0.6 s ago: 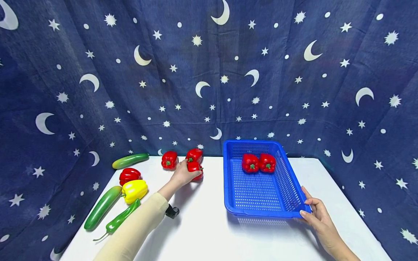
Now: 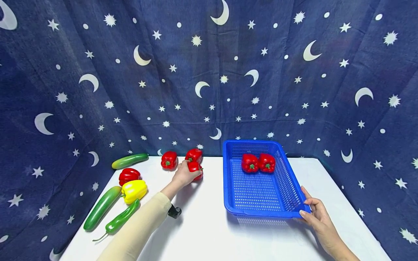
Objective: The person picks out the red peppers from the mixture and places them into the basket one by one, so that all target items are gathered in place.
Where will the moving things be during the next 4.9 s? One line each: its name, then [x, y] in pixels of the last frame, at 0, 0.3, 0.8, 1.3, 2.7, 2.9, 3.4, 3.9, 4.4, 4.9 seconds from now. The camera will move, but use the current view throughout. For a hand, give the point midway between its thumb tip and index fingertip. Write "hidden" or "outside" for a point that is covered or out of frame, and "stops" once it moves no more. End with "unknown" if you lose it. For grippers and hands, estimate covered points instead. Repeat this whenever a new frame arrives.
red bell pepper: [195, 171] [195, 171] [195, 174] [196, 180] [194, 186] [194, 186] [193, 186] [194, 185] [192, 178] [198, 169]
left hand: [195, 167] [195, 168] [195, 171] [197, 178] [194, 184] [194, 183] [194, 183] [195, 182] [193, 175] [199, 166]

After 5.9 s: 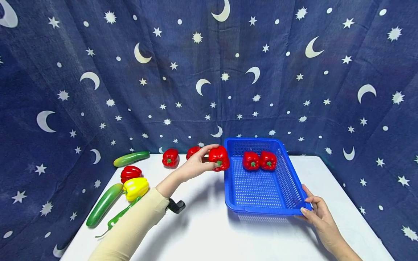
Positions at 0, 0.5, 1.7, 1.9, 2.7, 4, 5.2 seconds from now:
red bell pepper: [219, 158] [231, 158] [260, 157] [265, 156] [277, 153] [270, 171] [274, 177]
left hand: [219, 156] [232, 156] [262, 156] [267, 155] [279, 151] [273, 169] [276, 175]

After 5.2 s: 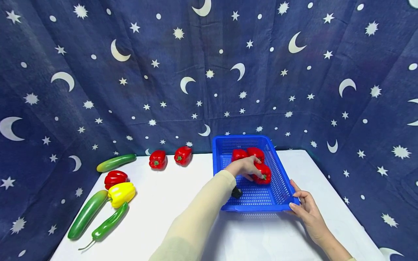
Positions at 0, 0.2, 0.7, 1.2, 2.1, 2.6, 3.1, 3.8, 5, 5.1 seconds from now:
left hand: [264, 172] [264, 172] [263, 172] [262, 170] [256, 158] [231, 149] [199, 147] [167, 148] [154, 151] [154, 151]

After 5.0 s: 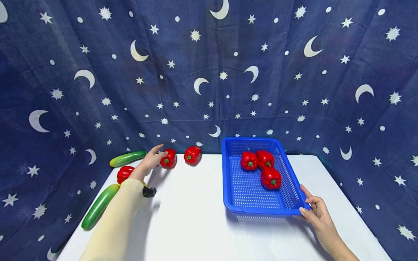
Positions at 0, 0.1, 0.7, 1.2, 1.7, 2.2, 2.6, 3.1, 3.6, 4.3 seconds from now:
red bell pepper: [168, 158] [168, 158] [169, 158] [169, 158] [170, 161] [173, 166] [179, 172] [186, 177] [190, 177] [190, 178]
left hand: [165, 149] [166, 149] [169, 150] [169, 152] [171, 155] [176, 161] [183, 166] [191, 170] [191, 172] [191, 175]

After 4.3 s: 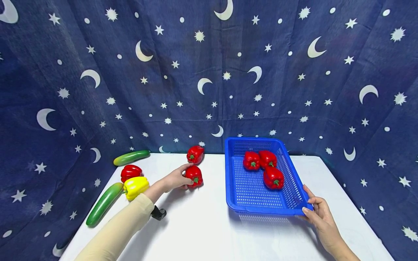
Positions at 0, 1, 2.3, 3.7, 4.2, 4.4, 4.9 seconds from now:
red bell pepper: [193, 177] [193, 177] [194, 165] [218, 155] [226, 156] [229, 156] [237, 155]
left hand: [194, 174] [194, 174] [194, 162] [218, 153] [227, 154] [229, 153] [240, 153]

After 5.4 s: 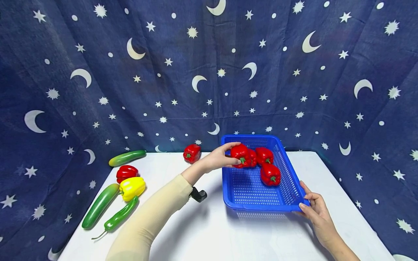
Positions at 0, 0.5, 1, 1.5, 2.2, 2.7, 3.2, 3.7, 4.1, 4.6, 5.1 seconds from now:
red bell pepper: [240, 156] [248, 159] [250, 162] [252, 170] [255, 173] stops
left hand: [243, 153] [250, 157] [252, 159] [256, 168] [257, 172] [256, 172] [257, 172] [255, 173] [253, 172] [251, 172] [256, 163]

